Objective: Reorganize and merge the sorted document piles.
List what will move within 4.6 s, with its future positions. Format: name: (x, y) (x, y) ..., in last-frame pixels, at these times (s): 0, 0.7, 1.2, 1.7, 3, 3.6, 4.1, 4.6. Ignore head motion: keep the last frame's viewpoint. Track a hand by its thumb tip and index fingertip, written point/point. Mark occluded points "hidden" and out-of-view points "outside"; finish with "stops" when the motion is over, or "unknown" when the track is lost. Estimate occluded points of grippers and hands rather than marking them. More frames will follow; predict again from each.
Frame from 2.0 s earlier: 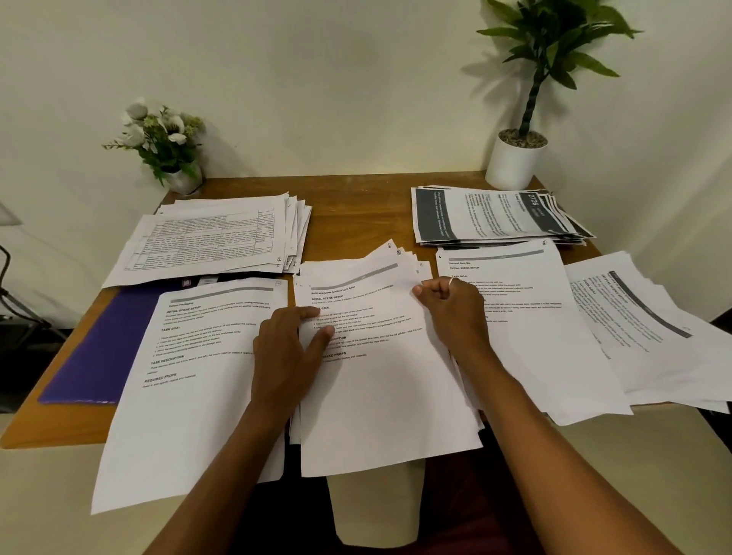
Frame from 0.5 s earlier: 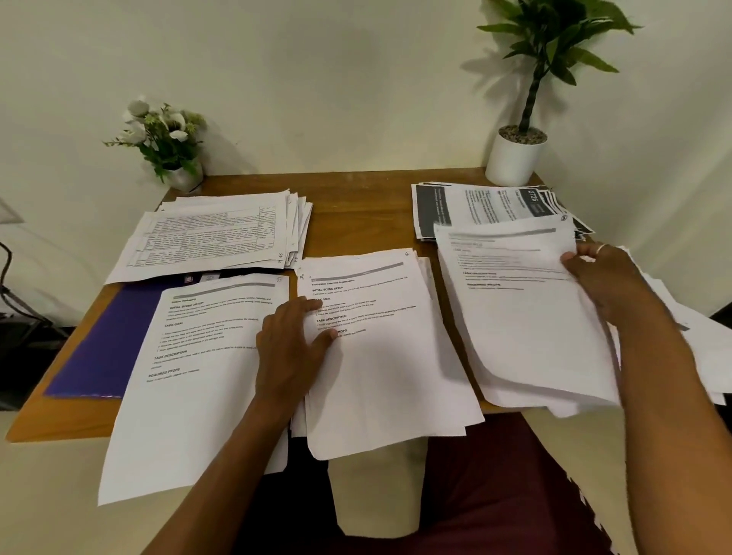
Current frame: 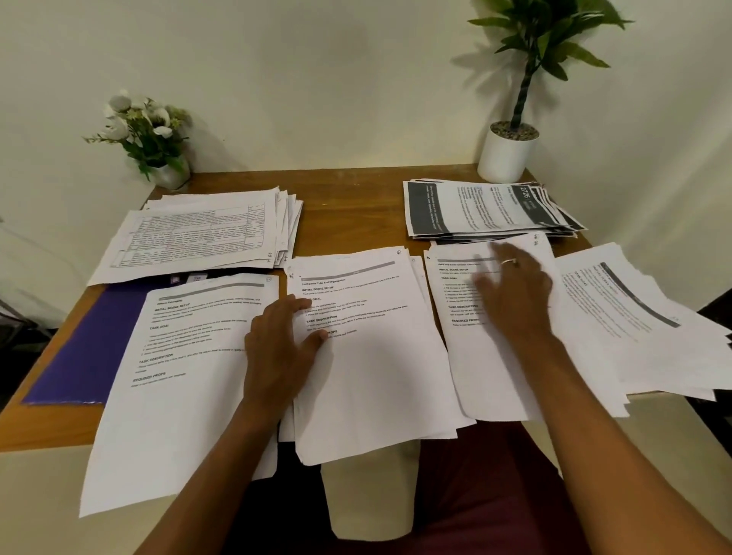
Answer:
printed sheet with grey header: (515, 332) (529, 327) (529, 327) hidden hidden hidden hidden hidden
printed sheet with grey header: (372, 349) (370, 351) (372, 331) (499, 311) (543, 340) (543, 340) hidden hidden
printed sheet with torn corner: hidden hidden hidden (368, 348) (345, 342) (397, 257) (491, 306) (511, 323)
left hand: (323, 328)/(305, 302) (323, 330)/(305, 302) (303, 309)/(289, 294) (316, 328)/(301, 303) (280, 308)/(265, 282) (265, 268)/(294, 270) (361, 342)/(351, 320) (360, 343)/(349, 327)
right hand: (478, 274)/(492, 250) (395, 291)/(415, 261) (420, 263)/(415, 261) (510, 267)/(509, 272) (380, 290)/(404, 259) (445, 254)/(440, 235) (545, 271)/(544, 260) (469, 289)/(487, 268)

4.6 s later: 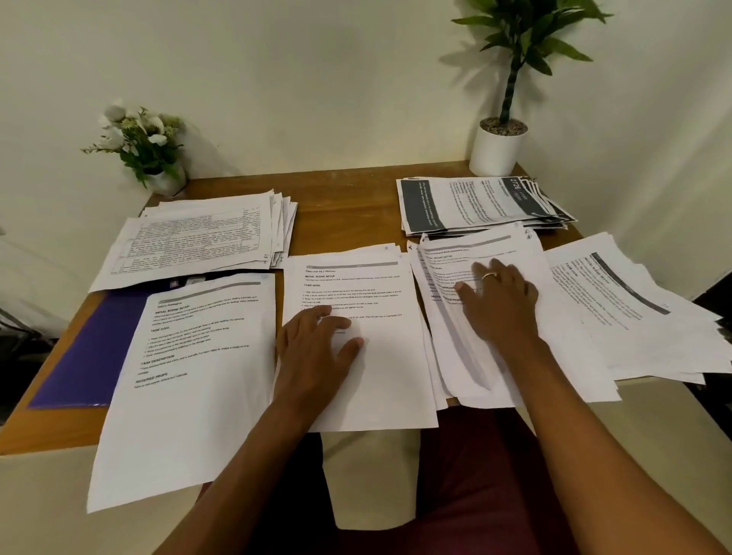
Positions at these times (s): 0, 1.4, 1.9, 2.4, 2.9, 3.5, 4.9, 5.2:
printed sheet with grey header: (359, 338) (357, 330) (331, 315) (212, 369) (195, 373) (195, 373) hidden hidden
printed sheet with grey header: hidden hidden hidden (351, 333) (349, 330) (349, 314) (209, 372) (187, 379)
left hand: (356, 339)/(345, 324) (358, 335)/(334, 306) (274, 280)/(248, 257) (164, 354)/(132, 322) (269, 346)/(252, 321) (272, 338)/(256, 314) (165, 348)/(139, 313) (225, 321)/(205, 285)
right hand: (462, 283)/(480, 262) (377, 291)/(387, 271) (374, 272)/(376, 253) (370, 310)/(392, 288) (372, 304)/(400, 265) (383, 274)/(390, 280) (358, 310)/(381, 284) (359, 309)/(386, 277)

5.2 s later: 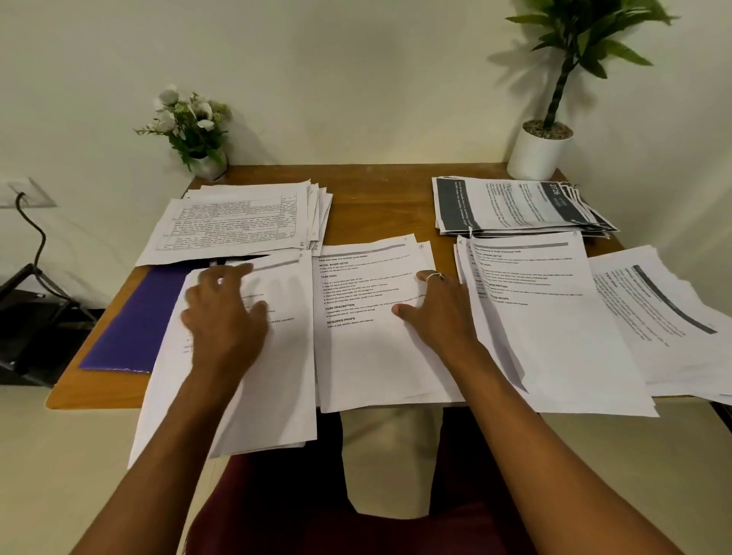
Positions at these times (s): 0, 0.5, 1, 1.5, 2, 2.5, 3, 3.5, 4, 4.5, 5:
printed sheet with grey header: (375, 320) (387, 258) (330, 264) (241, 347) (243, 349) (241, 348) (245, 348) (243, 411) hidden hidden hidden
printed sheet with grey header: hidden (397, 387) (397, 387) (397, 387) (375, 316) (381, 304) (406, 244) (289, 278) (284, 357) (262, 356) (271, 359)
stack of grey-header documents: (234, 360) (234, 360) (234, 360) (234, 360) (224, 373) (231, 374) (232, 378) (193, 439) (158, 414) (209, 390) (255, 376)
left hand: (262, 303)/(247, 267) (323, 288)/(306, 266) (266, 250)/(271, 241) (202, 323)/(189, 313) (217, 329)/(161, 308) (217, 328)/(163, 307) (219, 328)/(161, 301) (214, 323)/(169, 301) (211, 308)/(166, 297) (207, 310)/(203, 321) (212, 309)/(211, 315)
right hand: (391, 303)/(419, 273) (434, 243)/(436, 233) (411, 228)/(396, 241) (383, 308)/(428, 272) (411, 301)/(447, 257) (423, 280)/(434, 298) (453, 221)/(448, 229) (379, 233)/(374, 246) (328, 322)/(344, 287) (356, 296)/(369, 273) (402, 300)/(434, 266)

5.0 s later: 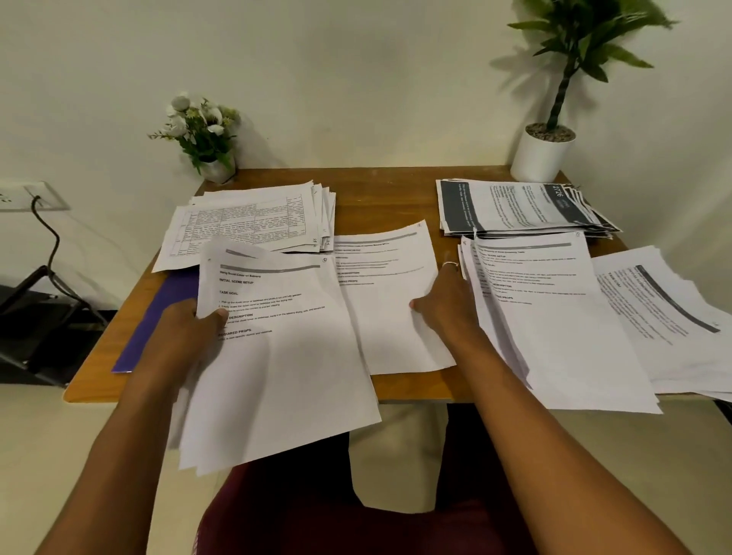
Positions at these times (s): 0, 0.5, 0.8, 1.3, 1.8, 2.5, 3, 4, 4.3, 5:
printed sheet with torn corner: (556, 315) (556, 315) (556, 315) (556, 315) (556, 315) (542, 315) (549, 215) (395, 324) (388, 325) hidden
printed sheet with grey header: (280, 355) (327, 342) (334, 352) hidden hidden hidden hidden hidden hidden hidden
printed sheet with grey header: (391, 298) (384, 224) (350, 204) (361, 320) (381, 325) (390, 323) (382, 323) hidden hidden hidden
stack of grey-header documents: (274, 357) (322, 345) (331, 352) (351, 339) (383, 334) (392, 334) (384, 335) (388, 331) (385, 333) (432, 191)
left hand: (223, 307)/(221, 313) (262, 294)/(274, 298) (270, 295)/(284, 298) (293, 276)/(299, 285) (324, 306)/(309, 280) (336, 305)/(321, 283) (333, 306)/(322, 287) (356, 279)/(345, 283) (335, 305)/(334, 296) (375, 194)/(370, 176)
right hand: (407, 299)/(438, 266) (404, 236)/(409, 229) (392, 204)/(395, 181) (405, 307)/(416, 289) (543, 262)/(569, 249) (553, 297)/(585, 287) (575, 200)/(582, 190) (426, 301)/(449, 281) (426, 302)/(448, 278) (461, 189)/(469, 177)

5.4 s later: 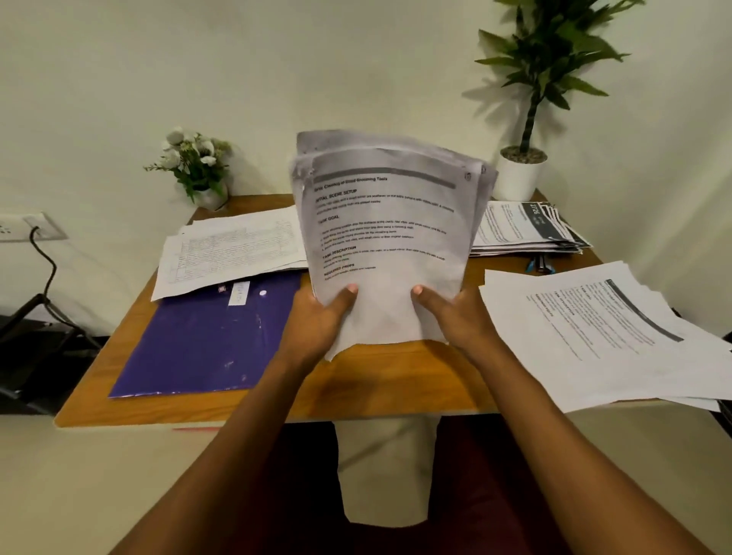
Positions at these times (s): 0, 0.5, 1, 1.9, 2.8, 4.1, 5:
stack of grey-header documents: (389, 238) (298, 315) (228, 344) (217, 346) stops
stack of table-printed papers: (231, 252) (231, 252) (231, 252) (232, 247) (235, 249) (402, 325) (405, 332)
left hand: (353, 278)/(348, 269) (253, 298)/(247, 293) (240, 303)/(236, 288) (249, 303)/(253, 291) (247, 300)/(244, 296) (355, 295)/(351, 283) (331, 327)/(328, 307)
right hand: (413, 279)/(424, 267) (417, 219)/(400, 224) (301, 344)/(310, 324) (249, 283)/(246, 247) (286, 224)/(277, 211) (442, 285)/(447, 277) (440, 285)/(447, 284)

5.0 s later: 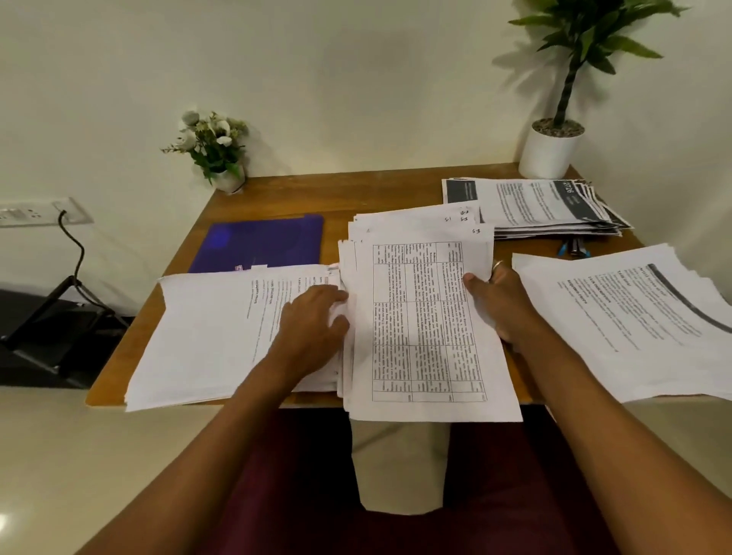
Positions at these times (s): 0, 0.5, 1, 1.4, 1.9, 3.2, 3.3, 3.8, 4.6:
stack of grey-header documents: (234, 334) (232, 335) (213, 334) stops
stack of table-printed papers: (426, 318) (469, 310) (462, 327) (458, 326) (456, 329) (458, 333) (458, 333) (458, 333) (483, 333)
sheet printed with a table: hidden hidden hidden (459, 327) (458, 326) (464, 314) (466, 311) (377, 317) (375, 338)
left hand: (349, 312)/(345, 292) (344, 317)/(343, 283) (372, 279)/(362, 267) (402, 292)/(388, 265) (401, 292)/(386, 266) (414, 285)/(392, 261) (422, 281)/(390, 253) (333, 272)/(336, 260) (330, 297)/(330, 288)
right hand: (463, 270)/(470, 268) (503, 262)/(501, 250) (499, 276)/(498, 264) (501, 266)/(519, 249) (498, 276)/(508, 281) (519, 265)/(524, 271) (523, 258)/(528, 255) (494, 269)/(487, 270) (499, 292)/(502, 282)

